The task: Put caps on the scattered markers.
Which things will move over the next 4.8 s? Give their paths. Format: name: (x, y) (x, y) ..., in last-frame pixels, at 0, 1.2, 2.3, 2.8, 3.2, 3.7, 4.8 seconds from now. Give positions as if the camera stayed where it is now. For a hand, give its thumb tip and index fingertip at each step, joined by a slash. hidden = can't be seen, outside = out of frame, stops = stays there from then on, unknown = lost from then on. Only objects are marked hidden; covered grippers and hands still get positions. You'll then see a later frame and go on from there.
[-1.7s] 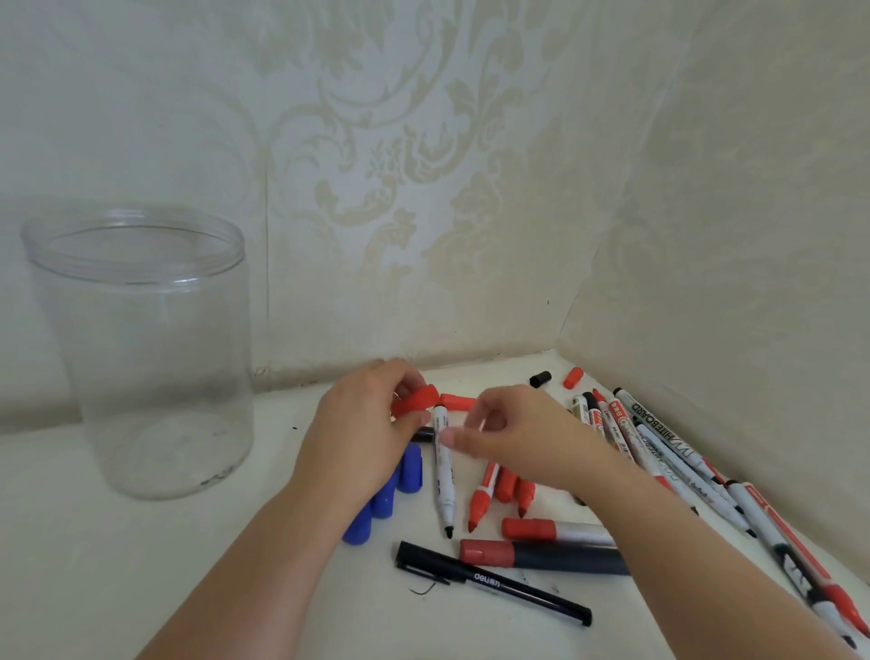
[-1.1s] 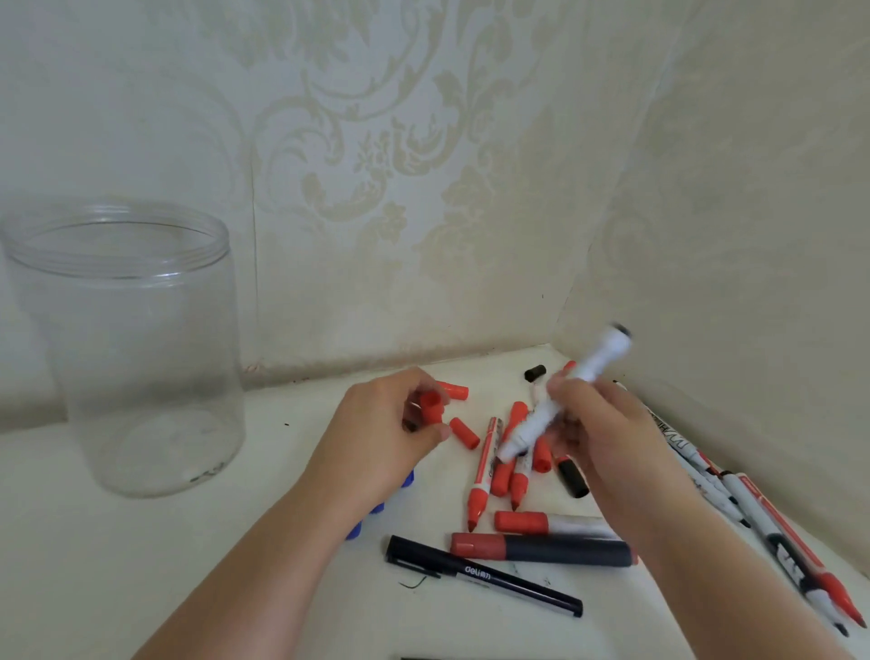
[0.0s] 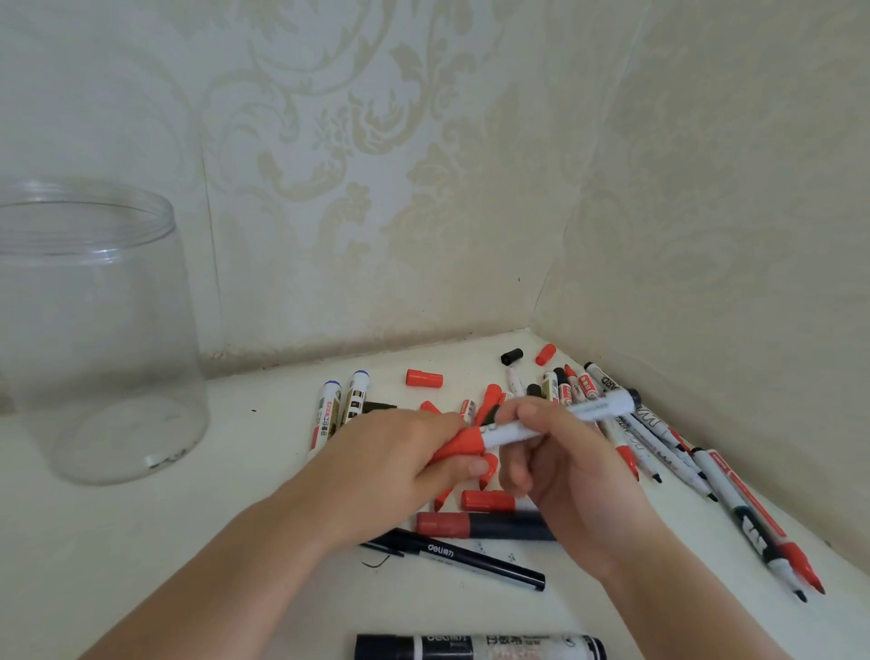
white marker with black tip: (551, 420) (492, 423) (407, 384) (407, 384) (407, 384) (407, 384) (411, 401)
red marker cap: (459, 444) (363, 352) (430, 414) (450, 434) (499, 459) (485, 441) (469, 474)
red and white marker: (466, 412) (466, 412) (553, 391) (586, 407) (586, 419) (554, 397) hidden
black marker cap: (379, 407) (379, 407) (379, 407) (379, 407) (379, 407) (379, 407) (389, 424)
left hand: (502, 462)/(441, 472) (374, 354)/(389, 369) (448, 418)/(442, 423) (474, 444)/(470, 438) (527, 476)/(493, 483) (504, 429)/(468, 450) (384, 397)/(403, 393)
right hand: (509, 409)/(497, 434) (469, 396)/(514, 456) (530, 384)/(551, 411) (552, 396)/(559, 417) (548, 420)/(533, 447) (518, 381)/(510, 427) (414, 395)/(442, 419)

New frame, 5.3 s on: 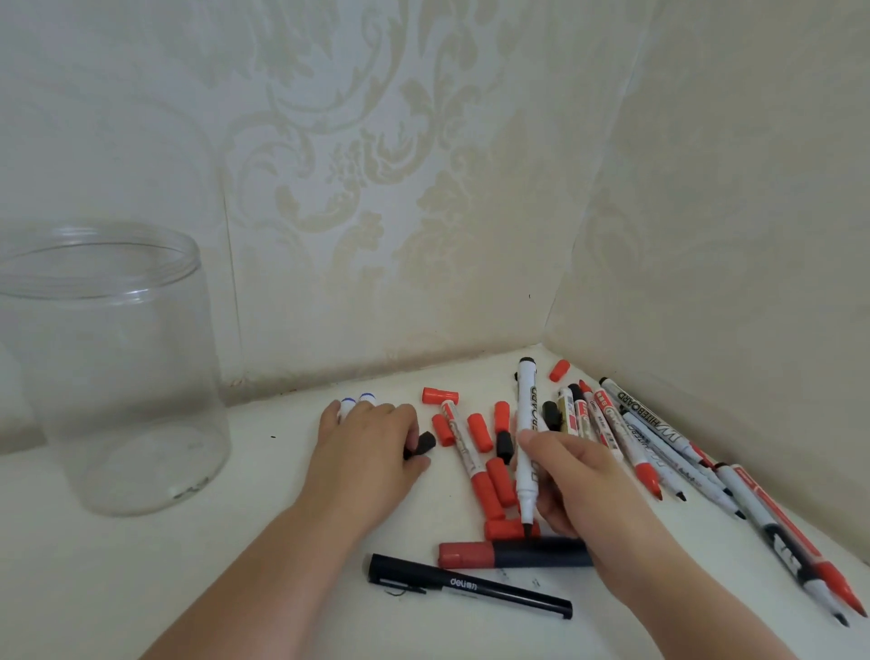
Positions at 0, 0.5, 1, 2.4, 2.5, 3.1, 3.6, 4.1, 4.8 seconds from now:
white marker with black tip: (527, 444) (647, 420) (647, 425) (615, 464) (621, 461) (624, 473) (431, 407) (392, 400) (416, 419)
black marker cap: (420, 445) (492, 447) (482, 425) (497, 465) (511, 474) (541, 512) (482, 505) (435, 500) (442, 515)
red whiteboard marker: (546, 470) (546, 470) (546, 470) (546, 470) (546, 470) (546, 470) (546, 470) (546, 470) (552, 413)
left hand: (434, 436)/(420, 432) (491, 462)/(503, 446) (476, 434)/(496, 420) (520, 467)/(511, 456) (535, 477)/(498, 479) (566, 516)/(523, 534) (420, 411)/(439, 382) (452, 446)/(453, 433) (440, 474)/(461, 476)
right hand: (515, 432)/(524, 482) (578, 430)/(580, 434) (578, 435)/(577, 434) (549, 435)/(540, 465) (557, 424)/(544, 463) (564, 450)/(585, 497) (569, 420)/(559, 438) (552, 409)/(548, 431) (531, 415)/(570, 443)

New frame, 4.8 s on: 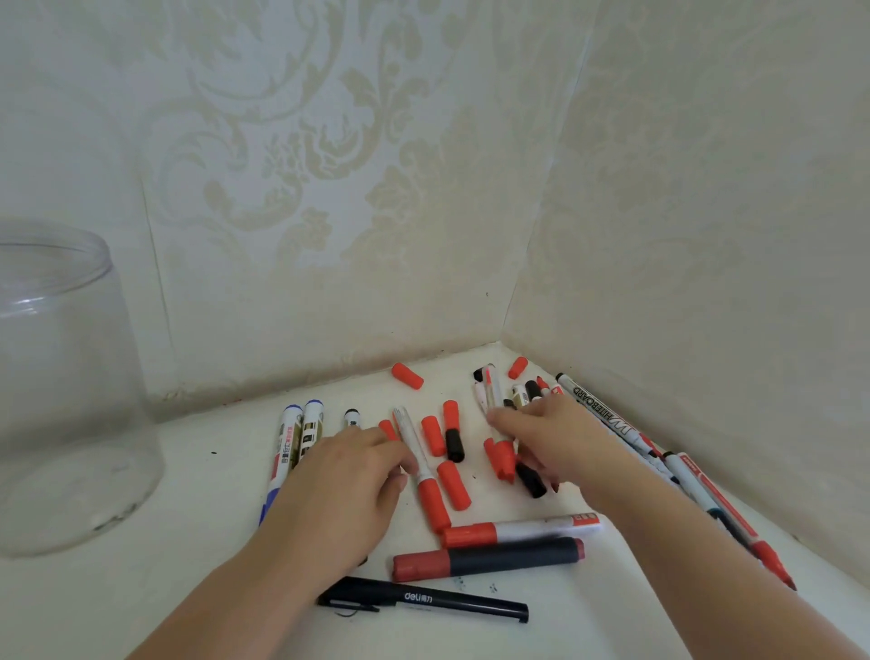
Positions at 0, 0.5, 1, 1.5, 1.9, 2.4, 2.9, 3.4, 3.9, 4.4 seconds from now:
red whiteboard marker: (499, 419) (584, 440) (594, 434) (604, 432) (597, 437) (602, 439) (600, 475) (540, 449) (495, 488) (486, 504)
red marker cap: (454, 484) (454, 484) (454, 484) (455, 468) (450, 468) (471, 462) (511, 495) (462, 463) (435, 511) (422, 526)
red marker cap: (387, 430) (393, 452) hidden hidden hidden hidden (391, 462) stops
left hand: (396, 481)/(417, 482) (403, 445)/(414, 420) (449, 471)/(445, 459) (457, 480)/(462, 468) (456, 465)/(451, 459) (476, 474)/(484, 452) (523, 515)/(486, 534) (483, 479)/(457, 493) (453, 483)/(439, 470) (369, 429)/(392, 430)
right hand: (488, 416)/(525, 443) (517, 447)/(518, 449) (531, 436)/(531, 441) (542, 428)/(545, 438) (538, 431)/(540, 442) (544, 437)/(531, 447) (535, 457)/(539, 489) (568, 406)/(573, 439) (534, 449)/(534, 455) (496, 431)/(466, 410)

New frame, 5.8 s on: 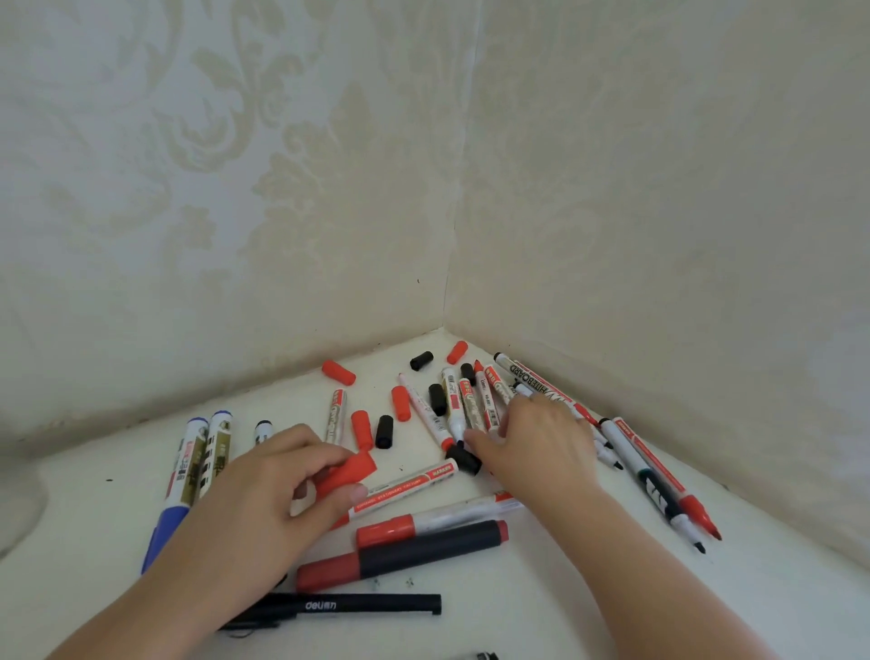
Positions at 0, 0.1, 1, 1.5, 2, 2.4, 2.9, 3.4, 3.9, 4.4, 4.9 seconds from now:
red and white marker: (472, 408) (469, 412) (463, 438) (473, 452) (408, 412) (372, 480) (394, 479) stops
red marker cap: (345, 474) (345, 475) (348, 485) (375, 486) (325, 437) (290, 498) (300, 508) (310, 519) stops
slim white marker with red tip: (426, 412) (426, 412) (426, 412) (426, 412) (426, 412) (426, 412) (426, 412) (366, 404) (427, 410) (439, 432) (415, 445)
red marker cap: (285, 465) (285, 465) (285, 465) (285, 465) (285, 465) (285, 465) (285, 465) (285, 465) (285, 465) (301, 469) (314, 459)
left hand: (381, 495)/(377, 480) (379, 495)/(374, 477) (384, 504)/(380, 473) (390, 495)/(348, 525) (336, 440)/(355, 424) (332, 475)/(323, 477) (364, 487)/(358, 486) (328, 458)/(339, 456) (264, 435)/(289, 431) (312, 469)/(321, 460) (331, 475)/(330, 456)
right hand: (472, 418)/(507, 426) (471, 419)/(507, 443) (382, 476)/(364, 469) (410, 437)/(404, 473) (436, 382)/(428, 413) (500, 396)/(486, 389) (462, 405)/(454, 410) (404, 410)/(405, 388) (460, 433)/(444, 415) (462, 438)/(447, 430) (443, 451)/(426, 441)

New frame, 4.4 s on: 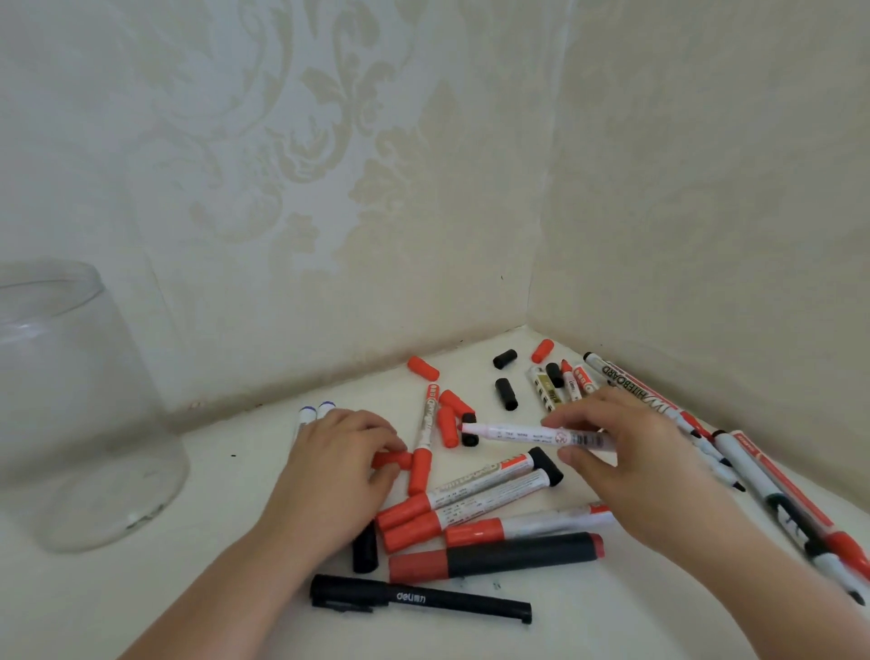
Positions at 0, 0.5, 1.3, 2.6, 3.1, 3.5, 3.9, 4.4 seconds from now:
slim white marker with red tip: (533, 435) (507, 448) (488, 456) (484, 474) stops
red marker cap: (393, 460) (407, 452) (416, 460) (404, 462) stops
bunch of capped red and black markers: (487, 558) (487, 558) (487, 558) (436, 567) (447, 515) (436, 416) (402, 435) (415, 433)
left hand: (401, 461)/(409, 453) (420, 469)/(420, 451) (435, 452)/(432, 477) (375, 420)/(395, 424) (382, 442)/(373, 407) (333, 412)/(355, 403) (368, 409)/(361, 367) (441, 460)/(449, 452)
right hand: (552, 442)/(538, 433) (532, 454)/(516, 443) (511, 454)/(484, 448) (452, 469)/(481, 358) (451, 562)/(417, 454) (450, 471)/(443, 425) (345, 397)/(370, 382) (553, 394)/(532, 393)

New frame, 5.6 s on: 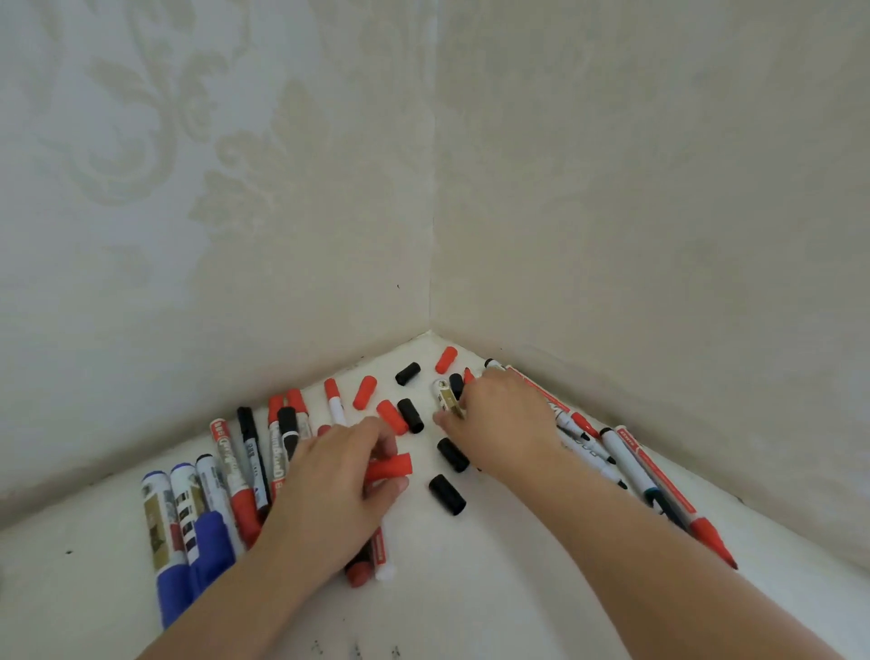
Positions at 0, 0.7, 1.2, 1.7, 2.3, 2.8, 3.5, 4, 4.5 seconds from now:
white and gold marker with blue tip: (447, 400) (543, 418) (545, 417) (528, 428) (533, 418) (506, 464) (500, 464) (496, 450) (494, 437)
black marker cap: (447, 494) (446, 497) (428, 465) (440, 464) (375, 429) (359, 431) (391, 527) stops
red marker cap: (389, 467) hidden hidden hidden (400, 453) (400, 453) (400, 453) (400, 453) hidden
blue marker cap: (213, 542) (213, 542) (213, 542) (213, 542) (213, 542) (213, 542) (292, 491) (343, 458) (402, 466)
left hand: (414, 465)/(401, 451) (436, 523)/(451, 504) (434, 482)/(428, 465) (451, 477)/(446, 457) (396, 413)/(399, 414) (396, 406)/(398, 403) (250, 545)/(211, 507) (358, 469)/(370, 440) (433, 483)/(431, 459)
right hand: (441, 396)/(468, 401) (530, 409)/(546, 426) (537, 404)/(537, 405) (522, 424)/(503, 426) (514, 398)/(514, 424) (486, 421)/(514, 482) (487, 417)/(511, 472) (490, 412)/(502, 457) (492, 403)/(478, 430)

